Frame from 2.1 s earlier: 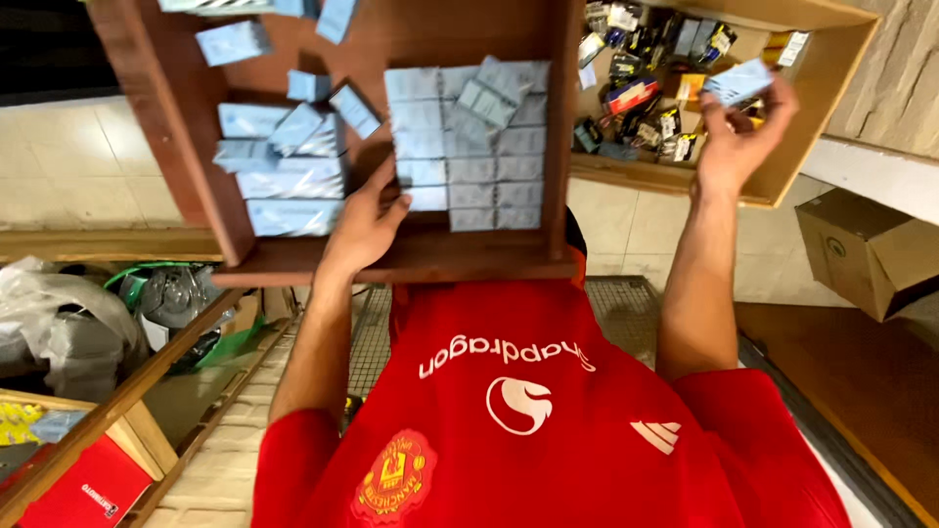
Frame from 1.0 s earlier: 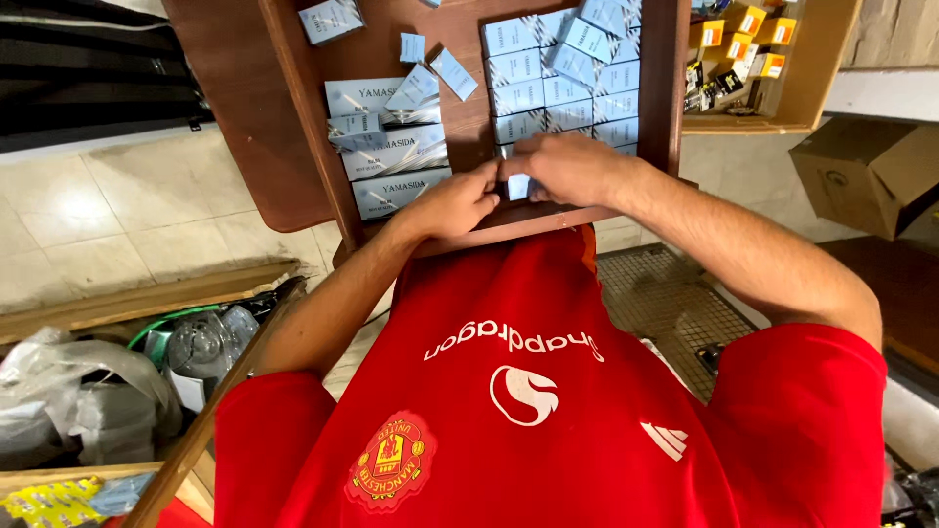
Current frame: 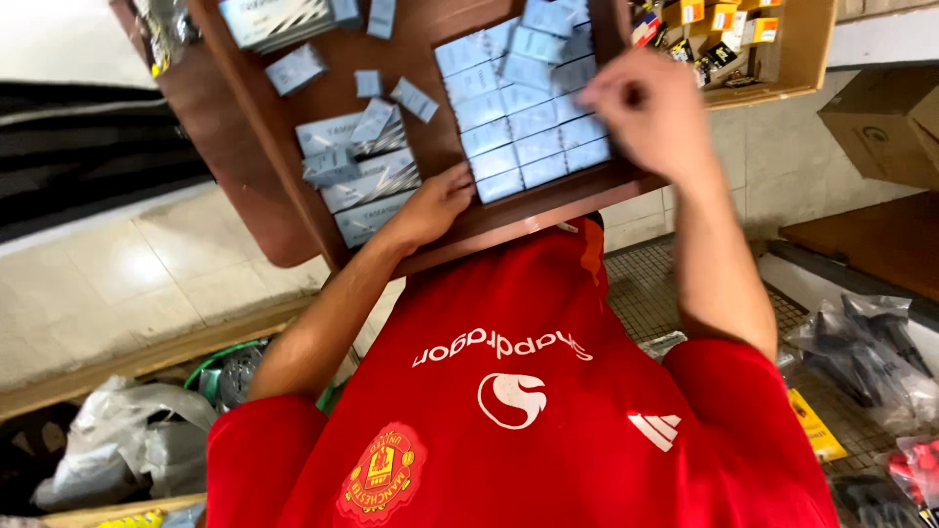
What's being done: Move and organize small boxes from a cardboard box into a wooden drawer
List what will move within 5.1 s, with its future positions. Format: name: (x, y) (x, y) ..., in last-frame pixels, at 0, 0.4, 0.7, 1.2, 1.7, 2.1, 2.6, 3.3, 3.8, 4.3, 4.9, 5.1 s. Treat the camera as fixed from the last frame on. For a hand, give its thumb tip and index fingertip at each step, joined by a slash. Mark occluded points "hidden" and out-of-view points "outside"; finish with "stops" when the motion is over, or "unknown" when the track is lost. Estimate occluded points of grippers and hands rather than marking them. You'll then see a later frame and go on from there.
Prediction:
pair of small blue boxes: hidden hidden (560, 64) (560, 64) (563, 63) (671, 11) (503, 153) (490, 143) (495, 135) (438, 128) (462, 116) (467, 99)
small blue box: hidden hidden hidden hidden hidden (609, 56) (609, 56) (616, 33) (621, 16) (493, 51) (491, 157) (491, 157)
left hand: (463, 197)/(477, 160) (500, 168)/(470, 120) (505, 157)/(464, 120) (519, 138)/(468, 117) (520, 139)/(474, 111) (537, 125)/(491, 75) (576, 139)/(533, 72) (550, 123)/(502, 70) (546, 126)/(502, 70) (484, 114)/(430, 66) (482, 128)/(450, 62) (485, 119)/(448, 59)
right hand: (592, 90)/(586, 96) (714, 49)/(697, 49) (603, 58)/(600, 33) (566, 57)/(603, 9) (578, 63)/(579, 24) (661, 15)/outside (625, 126)/(619, 27) (598, 76)/(568, 68) (629, 1)/outside (533, 41)/outside (585, 91)/(578, 81) (565, 80)/(560, 84)

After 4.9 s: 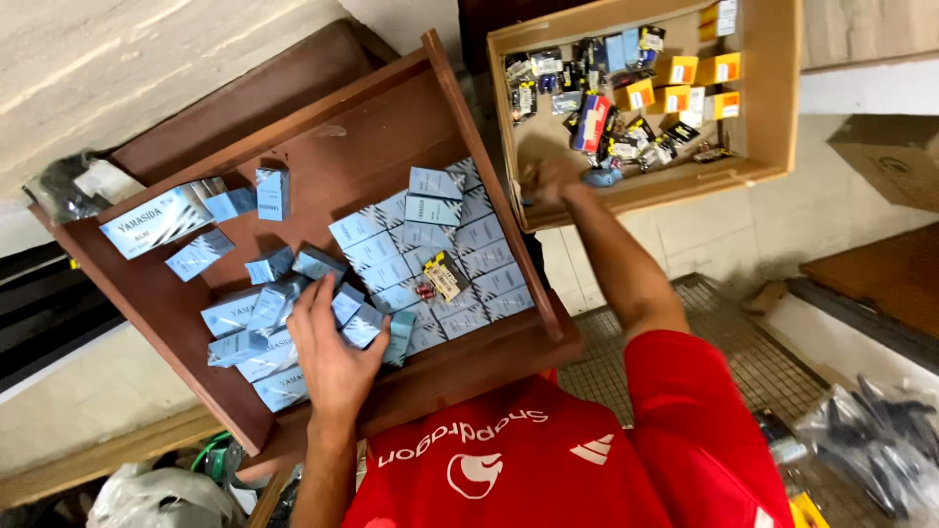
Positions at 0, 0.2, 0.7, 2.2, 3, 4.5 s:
pair of small blue boxes: (357, 315) (355, 306) (362, 292) (362, 292) (362, 292) hidden
black and yellow blister packet: (442, 277) (442, 277) (460, 267) hidden hidden hidden
small blue box: hidden hidden hidden (395, 293) (398, 290) (353, 340)
small wrapped blue box pack: (602, 176) (602, 176) (602, 176) (604, 166) (623, 142) (419, 240)
row of light blue boxes: (622, 51) (622, 51) (622, 51) (622, 51) (622, 51) (637, 24)
left hand: (383, 319)/(331, 275) (383, 313)/(324, 278) (460, 299)/(463, 270) (465, 260)/(476, 252) (460, 266)/(464, 245) (395, 249)/(370, 231)
right hand: (542, 191)/(534, 181) (526, 173)/(523, 174) (520, 187)/(539, 173) (605, 184)/(621, 160) (606, 156)/(655, 133) (615, 33)/(650, 33)

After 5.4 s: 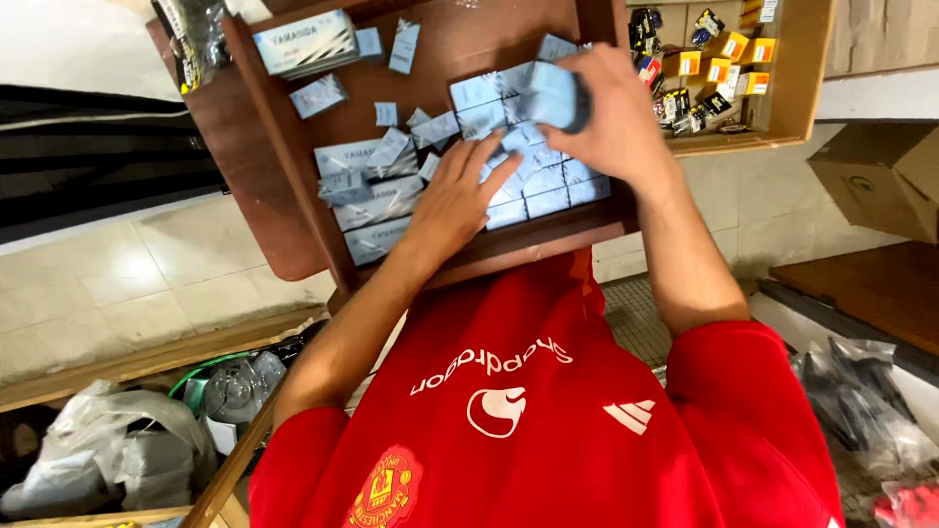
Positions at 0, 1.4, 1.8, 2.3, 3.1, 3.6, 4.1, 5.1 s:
row of light blue boxes: (552, 95) (541, 84) (572, 152) (582, 173) (519, 189) (461, 225) (440, 206) (461, 212)
left hand: (475, 210)/(518, 157) (455, 204)/(481, 205) (462, 182)/(485, 160) (493, 216)/(523, 172) (449, 219)/(457, 156) (427, 148)/(447, 120) (419, 140)/(431, 131) (464, 220)/(460, 178)
right hand: (545, 132)/(559, 74) (538, 125)/(547, 39) (551, 194)/(608, 86) (567, 218)/(607, 114) (521, 228)/(528, 137) (476, 266)/(455, 181) (453, 240)/(456, 199) (489, 227)/(453, 157)

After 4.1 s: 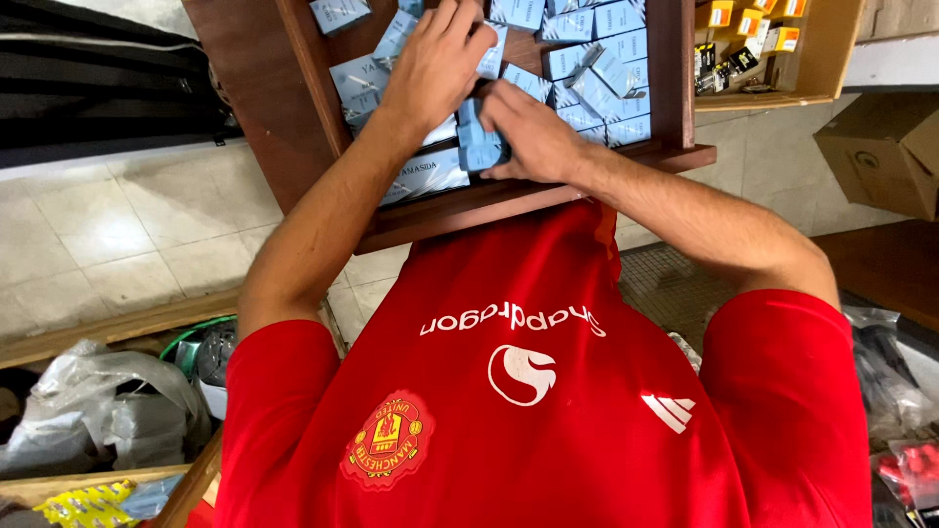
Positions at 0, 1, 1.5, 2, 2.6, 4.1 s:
row of light blue boxes: (478, 136) (493, 151) (484, 153) stops
left hand: (458, 60)/(475, 48) (493, 162)/(492, 115) (475, 87)/(476, 57) (472, 65)/(482, 35) (484, 136)/(471, 125) (461, 71)/(489, 47)
right hand: (486, 179)/(494, 130) (524, 166)/(492, 85) (515, 122)/(507, 94) (530, 116)/(507, 82) (530, 97)/(500, 88) (625, 29)/(607, 12)

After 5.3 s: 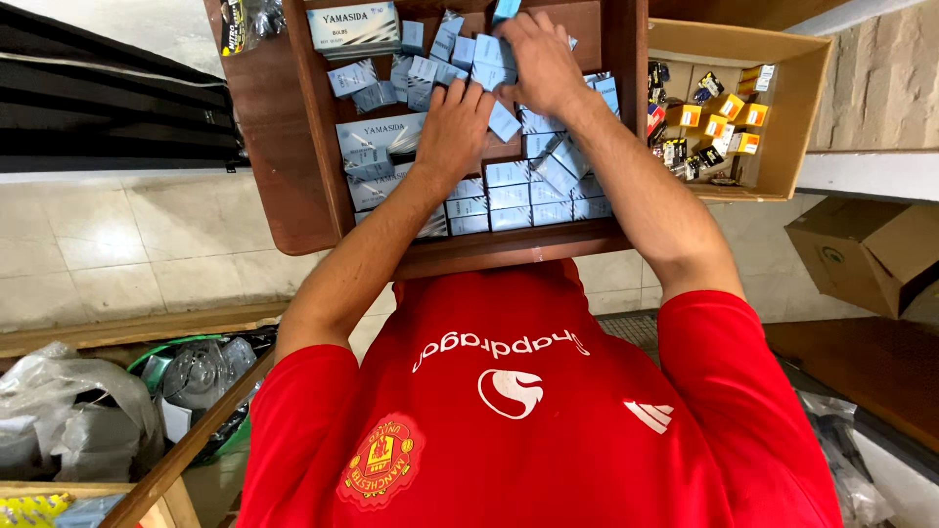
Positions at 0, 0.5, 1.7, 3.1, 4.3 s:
flat pack of blue striped boxes: (494, 62) (500, 114) (499, 122) stops
small blue striped box: (553, 36) (553, 36) (544, 39) (581, 83) (592, 80)
left hand: (483, 123)/(484, 108) (477, 159)/(480, 128) (447, 135)/(462, 108) (439, 192)/(448, 169) (428, 164)/(439, 144)
right hand: (500, 94)/(497, 37) (517, 132)/(493, 83) (544, 59)/(546, 30) (557, 134)/(565, 78) (471, 165)/(455, 132)

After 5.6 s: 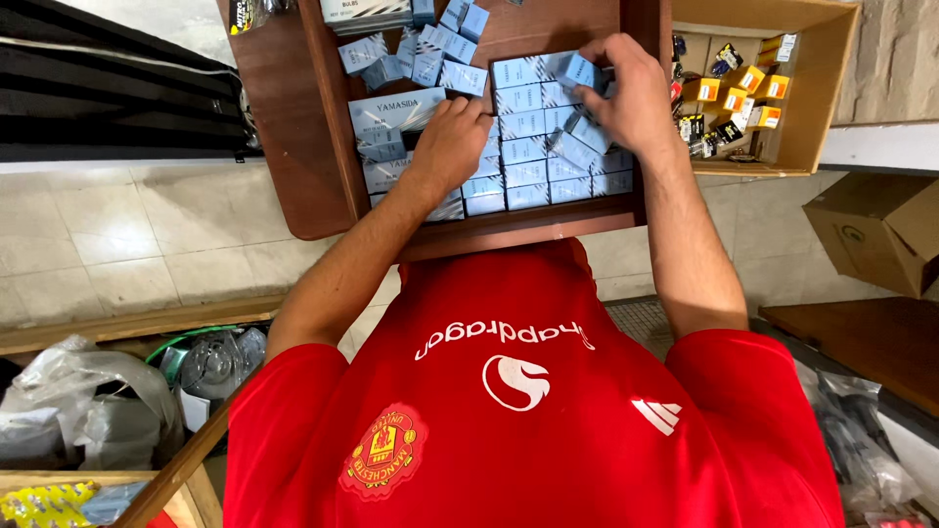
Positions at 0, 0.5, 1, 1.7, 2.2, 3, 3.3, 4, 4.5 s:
small blue box: (582, 72) (600, 86) (600, 86) (510, 73) (508, 69) (554, 42) (500, 75) (506, 69) (506, 69)
small blue box: (588, 133) (588, 133) (588, 133) (588, 133) (588, 133) (588, 133) (588, 133) (527, 55) (536, 60)
small pale blue box: (464, 78) (478, 82) (488, 79) (484, 78) (483, 78) (488, 88) (474, 86) (485, 93) (488, 101)
left hand: (465, 133)/(483, 128) (447, 93)/(465, 84) (484, 95)/(475, 61) (464, 85)/(473, 70) (485, 93)/(479, 50) (472, 97)/(494, 55) (459, 76)/(456, 11) (485, 112)/(500, 73) (466, 109)/(491, 89)
right hand: (576, 89)/(588, 61) (572, 150)/(590, 94) (571, 170)/(590, 117) (507, 98)/(508, 45) (501, 83)/(510, 46) (546, 59)/(556, 24) (487, 99)/(486, 61) (511, 88)/(512, 39) (518, 90)/(520, 51)

